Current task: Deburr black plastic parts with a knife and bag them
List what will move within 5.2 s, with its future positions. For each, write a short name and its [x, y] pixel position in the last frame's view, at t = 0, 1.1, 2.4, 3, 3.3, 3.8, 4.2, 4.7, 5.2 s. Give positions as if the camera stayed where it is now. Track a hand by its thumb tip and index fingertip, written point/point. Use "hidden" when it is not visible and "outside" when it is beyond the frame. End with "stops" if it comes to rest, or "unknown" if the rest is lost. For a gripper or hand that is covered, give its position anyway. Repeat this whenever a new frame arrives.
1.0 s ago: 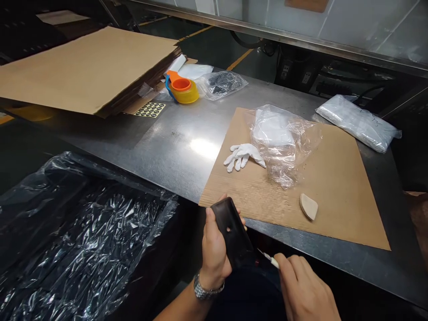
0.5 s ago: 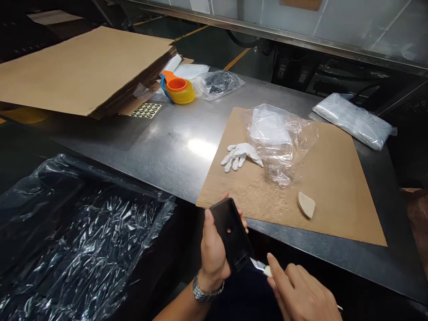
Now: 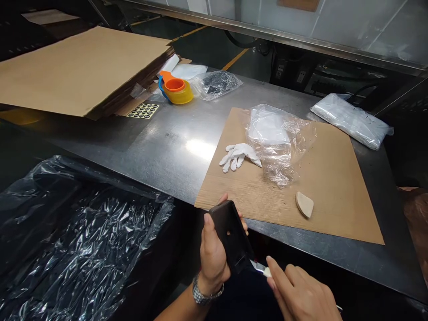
black rectangular plastic housing: [231, 236] [234, 236] [248, 234] [260, 245] [262, 256] [263, 265] [265, 260] [258, 260] [259, 217]
cream-handled utility knife: [276, 276] [275, 272] [336, 211] [338, 219] stops
left hand: [207, 212]/[225, 195] [219, 206]/[232, 196] [239, 201]/[257, 201] [261, 213]/[276, 220] [265, 218]/[281, 229] [260, 222]/[283, 253] [261, 227]/[273, 239] [254, 219]/[274, 238] [258, 190]/[264, 196]
right hand: [274, 280]/[269, 259] [275, 272]/[276, 280] [331, 208]/[327, 208] [249, 284]/[246, 268] [254, 269]/[248, 266] [276, 218]/[270, 219] [275, 227]/[268, 223] [265, 289]/[274, 225] [295, 201]/[289, 192]

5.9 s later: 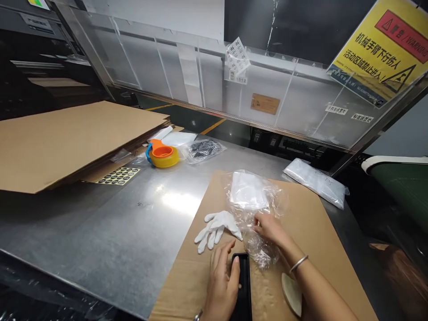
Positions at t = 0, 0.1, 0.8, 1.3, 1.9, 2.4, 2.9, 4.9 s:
black rectangular plastic housing: [241, 286] [242, 286] [242, 304] [242, 304] [239, 300] outside outside hidden
small clear plastic bag: [257, 234] [258, 232] [261, 247] [255, 263] [228, 260] [236, 276] [246, 312] hidden
left hand: [235, 258]/[235, 242] [239, 255]/[240, 241] [247, 233]/[251, 230] [256, 268]/[251, 285] [217, 269]/[226, 262] [233, 292]/[240, 290] outside unknown
right hand: [252, 224]/[254, 220] [253, 221]/[254, 218] [273, 241]/[278, 249] [257, 279]/[268, 289] [247, 295]/[254, 299] outside outside outside

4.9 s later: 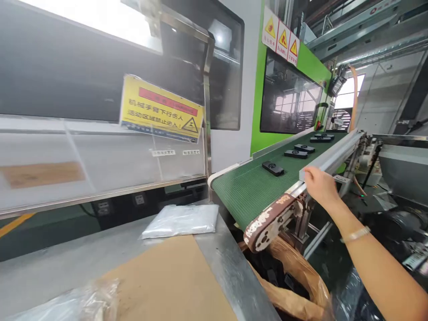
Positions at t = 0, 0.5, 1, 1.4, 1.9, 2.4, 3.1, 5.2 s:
black rectangular plastic housing: [273, 169] [204, 226] hidden hidden hidden hidden hidden hidden
right hand: [307, 177]/[305, 176] [212, 234]/[213, 219] outside unknown

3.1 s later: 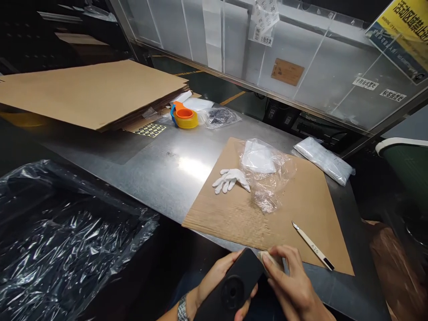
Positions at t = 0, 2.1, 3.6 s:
cream-handled utility knife: [313, 246] [313, 246] [286, 268]
black rectangular plastic housing: [232, 290] [231, 258] [244, 287]
beige wedge-shaped buffing pad: [269, 263] hidden [278, 231]
left hand: [246, 249]/[259, 297] [235, 238]/[235, 234] [246, 253]/[259, 288]

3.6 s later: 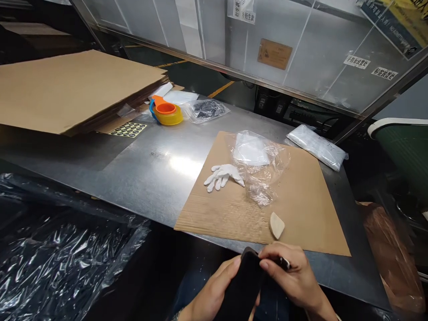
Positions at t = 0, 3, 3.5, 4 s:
cream-handled utility knife: [284, 263] hidden hidden [243, 284]
black rectangular plastic housing: [242, 287] [201, 248] [199, 249] [208, 245]
left hand: [242, 253]/[258, 287] [175, 247]/[187, 218] [176, 251]/[185, 222] [190, 231]/[212, 223]

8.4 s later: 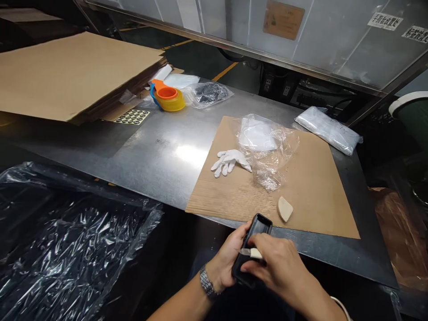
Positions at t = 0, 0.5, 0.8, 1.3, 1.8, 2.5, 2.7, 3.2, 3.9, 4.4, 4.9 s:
cream-handled utility knife: [259, 254] [264, 239] [278, 221] [293, 238] [275, 255] [270, 244] [271, 244] [276, 237] [274, 241] [275, 236] [281, 242]
black rectangular plastic housing: [252, 250] [252, 254] [253, 256] [261, 237] [244, 232] [241, 254] [241, 253] [242, 255] [242, 256] stops
left hand: [255, 222]/[259, 237] [253, 225]/[263, 241] [253, 225]/[269, 250] [263, 249]/[262, 214] [234, 216]/[244, 214] [240, 229]/[242, 217] [240, 229]/[243, 217] [241, 228]/[243, 218] [241, 230]/[244, 220] [242, 231]/[245, 220] [243, 231]/[249, 223]
right hand: [244, 265]/[250, 253] [252, 246]/[260, 249] [264, 218]/[264, 226] [277, 227]/[272, 216] [270, 240]/[254, 241] [269, 248]/[265, 242] [271, 247]/[266, 241] [276, 241]/[270, 233] [274, 244]/[268, 236] [276, 239]/[270, 232] [265, 243]/[265, 234]

